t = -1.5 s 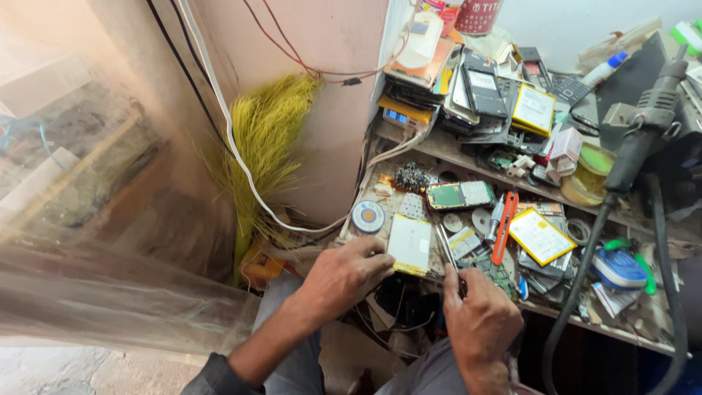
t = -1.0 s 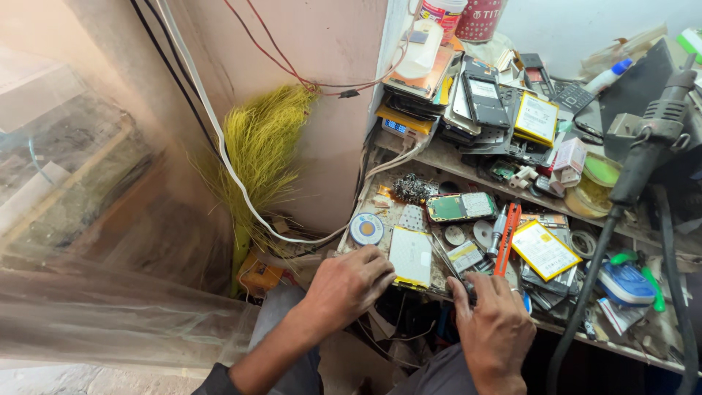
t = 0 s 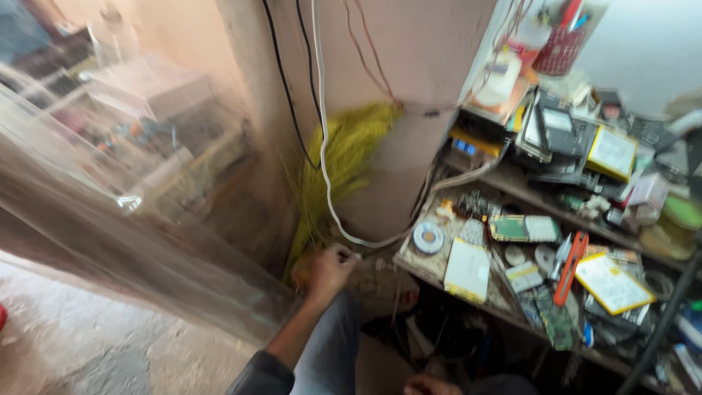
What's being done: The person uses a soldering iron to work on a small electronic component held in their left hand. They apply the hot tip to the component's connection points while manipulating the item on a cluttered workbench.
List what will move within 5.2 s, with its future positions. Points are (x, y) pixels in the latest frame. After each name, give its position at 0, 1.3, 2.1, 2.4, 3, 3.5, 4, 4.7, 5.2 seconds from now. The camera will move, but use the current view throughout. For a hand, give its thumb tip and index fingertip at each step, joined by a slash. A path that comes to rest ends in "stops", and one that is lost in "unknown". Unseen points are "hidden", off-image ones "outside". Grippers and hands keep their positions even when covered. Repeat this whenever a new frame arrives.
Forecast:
metal tweezers: (506, 285) (506, 285) (506, 285) (506, 285) (511, 282) (570, 286) (574, 271) (562, 263) (545, 326)
white cable with red and black wire ends: (378, 250) (348, 345) (415, 384) (430, 351) (414, 307) (461, 262) (477, 261) (487, 253) (435, 283)
left hand: (361, 256)/(353, 253) (345, 307)/(351, 299) (444, 359)/(450, 356) (425, 360)/(432, 348) (404, 318)/(412, 300) (469, 269)/(473, 260) (485, 268)/(493, 260) (480, 266)/(491, 253) (442, 301)/(442, 278)
right hand: (409, 385)/(409, 382) (446, 361)/(444, 337) outside outside/(460, 361) (512, 308)/(524, 302) (573, 304)/(579, 300) (556, 280)/(567, 276) (544, 270)/(553, 270) (545, 348)/(557, 343)

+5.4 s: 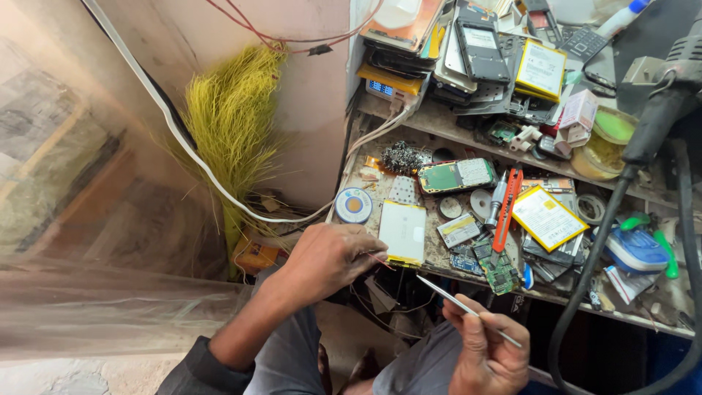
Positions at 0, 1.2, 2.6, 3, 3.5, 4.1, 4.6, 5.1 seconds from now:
metal tweezers: (468, 311) (418, 309) (496, 299) (503, 238) (508, 229) (510, 226) (466, 294) (452, 311)
right hand: (471, 317)/(485, 311) (420, 324)/(422, 332) (501, 303)/(510, 295) (490, 234)/(498, 226) (505, 224)/(509, 220) (518, 224)/(518, 219) (471, 299)/(473, 290) (450, 317)/(456, 309)

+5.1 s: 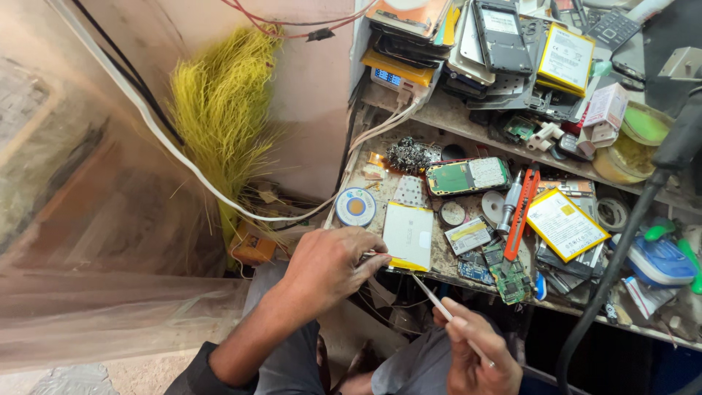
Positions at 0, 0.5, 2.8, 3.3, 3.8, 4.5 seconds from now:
metal tweezers: (453, 320) (472, 306) hidden hidden (490, 262) (490, 262)
white cable with red and black wire ends: (375, 253) (373, 262) hidden hidden (235, 336) (329, 286)
blue-handled soldering iron: hidden hidden hidden hidden (599, 282) (432, 284)
right hand: (451, 327)/(457, 319) (482, 342)/(487, 330) outside outside (527, 262)/(559, 249) (417, 272)/(428, 254)

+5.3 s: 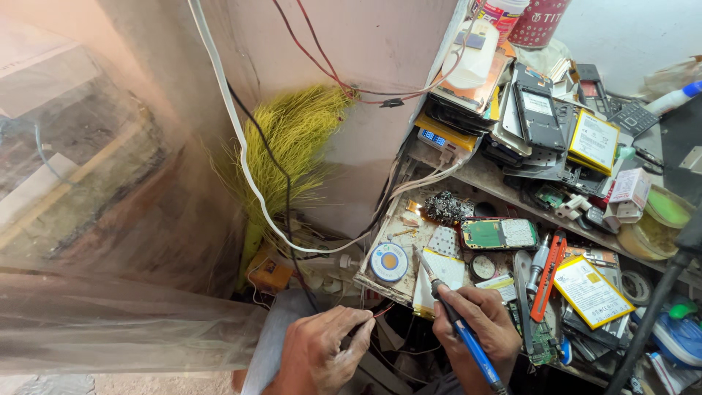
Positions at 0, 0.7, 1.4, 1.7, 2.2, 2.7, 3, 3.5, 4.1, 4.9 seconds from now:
white cable with red and black wire ends: (375, 315) (409, 331) (412, 330) (409, 322) (409, 313) stops
blue-handled soldering iron: (454, 317) (517, 375) (517, 375) (514, 377) (484, 374) (473, 372) stops
left hand: (370, 327)/(367, 318) (399, 347)/(391, 348) (400, 341)/(399, 340) (398, 337)/(392, 335) (395, 335)/(389, 329) (399, 339)/(395, 328) stops
right hand: (438, 304)/(447, 286) (513, 378)/(517, 358) (521, 384)/(519, 364) (519, 387)/(517, 368) (485, 382)/(492, 363) (471, 382)/(480, 362) (469, 382)/(476, 362) (467, 384)/(474, 365) stops

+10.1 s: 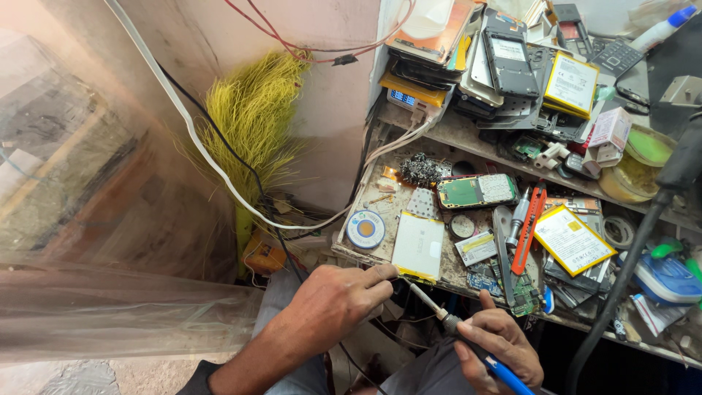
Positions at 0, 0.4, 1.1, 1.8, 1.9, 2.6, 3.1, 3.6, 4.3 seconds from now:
blue-handled soldering iron: (462, 332) (462, 331) (465, 333) (455, 329) (455, 330) (461, 331) (457, 329) (456, 329) (512, 344)
right hand: (459, 342)/(464, 325) (460, 341)/(465, 323) (463, 342)/(468, 322) (451, 341)/(458, 322) (452, 342)/(457, 323) (458, 340)/(464, 322) (453, 341)/(459, 320) (453, 340)/(458, 319) (525, 363)/(522, 337)

